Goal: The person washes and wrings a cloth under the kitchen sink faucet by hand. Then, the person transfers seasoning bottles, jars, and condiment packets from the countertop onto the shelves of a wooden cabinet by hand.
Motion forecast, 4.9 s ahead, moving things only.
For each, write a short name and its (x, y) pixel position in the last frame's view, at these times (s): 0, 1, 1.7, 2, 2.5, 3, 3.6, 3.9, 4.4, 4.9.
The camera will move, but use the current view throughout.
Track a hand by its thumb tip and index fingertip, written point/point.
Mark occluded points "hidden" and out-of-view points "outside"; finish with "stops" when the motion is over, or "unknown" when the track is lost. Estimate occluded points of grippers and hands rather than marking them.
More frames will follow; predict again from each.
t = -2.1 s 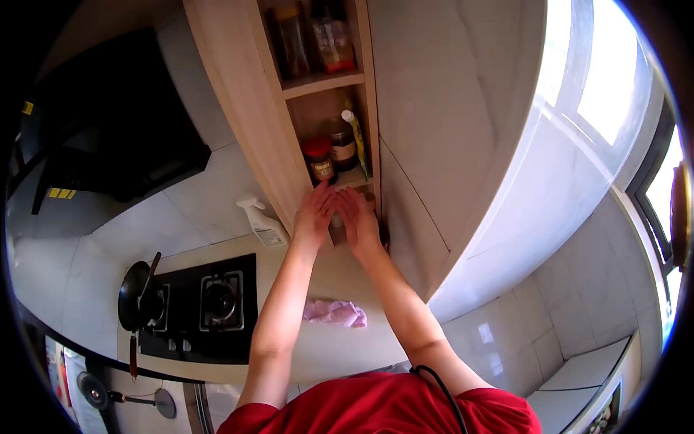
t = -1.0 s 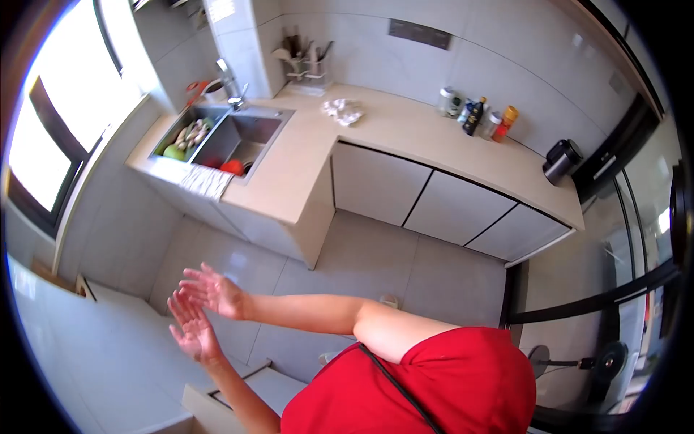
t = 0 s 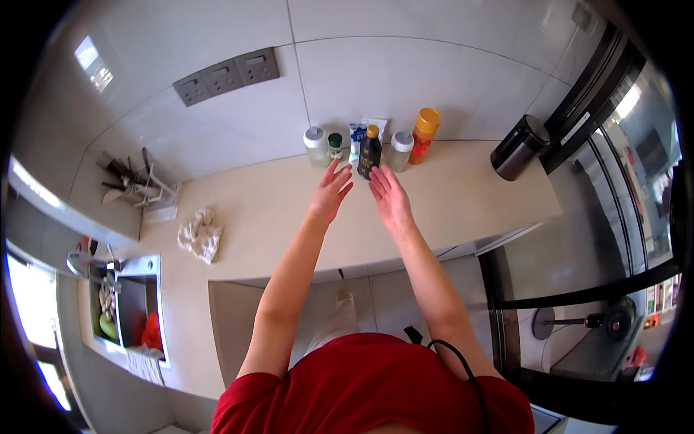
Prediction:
black bottle with gold cap: (370, 154) (365, 162) (299, 416) outside hidden hidden hidden hidden hidden hidden
left hand: (345, 172)/(339, 160) (371, 172)/(364, 154) (316, 414)/(286, 413) outside unknown
right hand: (394, 172)/(380, 165) (370, 171)/(372, 157) (319, 411)/(290, 410) outside unknown

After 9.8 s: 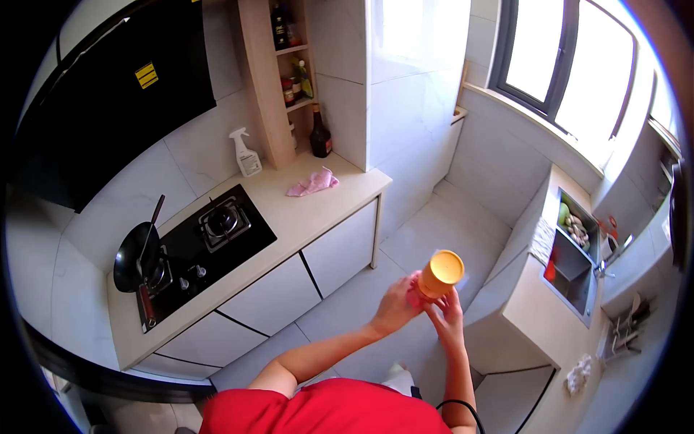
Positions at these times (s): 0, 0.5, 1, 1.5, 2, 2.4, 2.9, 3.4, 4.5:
orange canister with yellow lid: (436, 279) (353, 166) (301, 138) (302, 133) (301, 130) (300, 130) (306, 125) (307, 125) hidden
dark sauce bottle with orange cap and red label: (320, 136) (320, 136) (320, 136) (320, 136) (319, 130) (321, 133) (328, 142) (329, 148) (329, 148)
left hand: (426, 306)/(418, 273) (363, 186)/(346, 171) (311, 150)/(296, 143) (306, 138)/(298, 133) (307, 137)/(298, 131) (308, 137)/(297, 132) (312, 131)/(299, 127) (310, 128)/(298, 124) (337, 163)/(352, 163)
right hand: (424, 306)/(443, 280) (360, 183)/(363, 164) (309, 149)/(311, 137) (307, 144)/(312, 135) (318, 131)/(321, 121) (315, 128)/(324, 118) (321, 132)/(331, 121) (331, 142)/(334, 132) (376, 169)/(369, 165)

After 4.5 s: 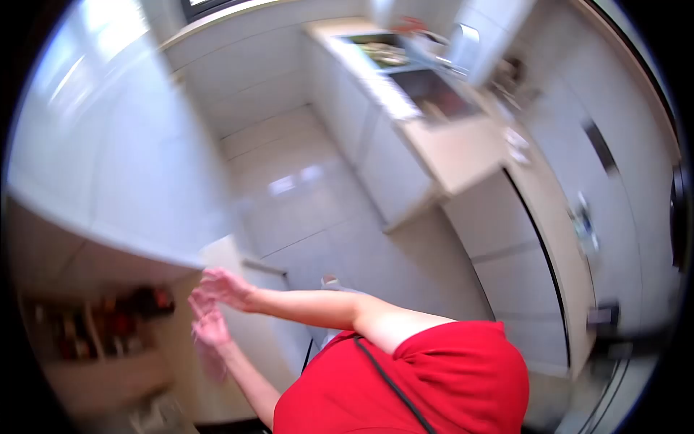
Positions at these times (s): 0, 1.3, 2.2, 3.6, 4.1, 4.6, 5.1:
blue and white salt packet: hidden (585, 227) (585, 227) (578, 215) (540, 255) (395, 374) (233, 408)
clear dispenser bottle with white lid: hidden (590, 244) (590, 244) (582, 229) (546, 254) (429, 350) (252, 389)
left hand: (188, 319)/(189, 294) (570, 209)/(576, 215) (587, 229)/(579, 218) (577, 220)/(572, 217) (537, 272)/(526, 264) (411, 376)/(386, 373) (258, 407)/(245, 403)
right hand: (215, 268)/(202, 272) (589, 241)/(583, 228) (590, 242)/(594, 252) (584, 237)/(579, 224) (552, 268)/(537, 251) (449, 356)/(411, 345) (270, 397)/(241, 382)

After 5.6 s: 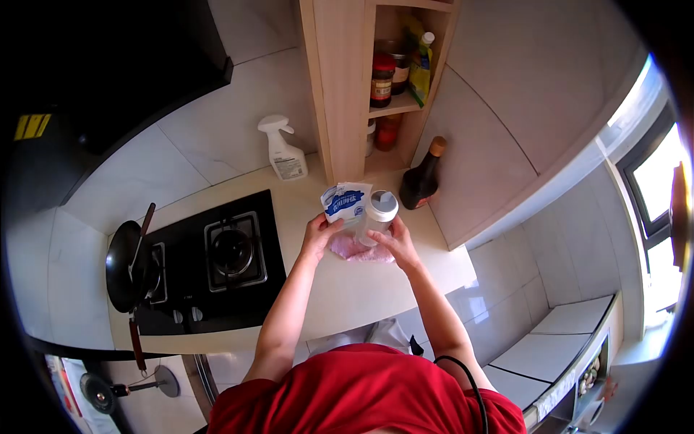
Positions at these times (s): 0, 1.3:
blue and white salt packet: (345, 203) (338, 189)
clear dispenser bottle with white lid: (376, 218) (375, 148)
left hand: (344, 221)/(342, 214) (334, 208)/(331, 204)
right hand: (370, 234)/(378, 213) (367, 160)/(384, 143)

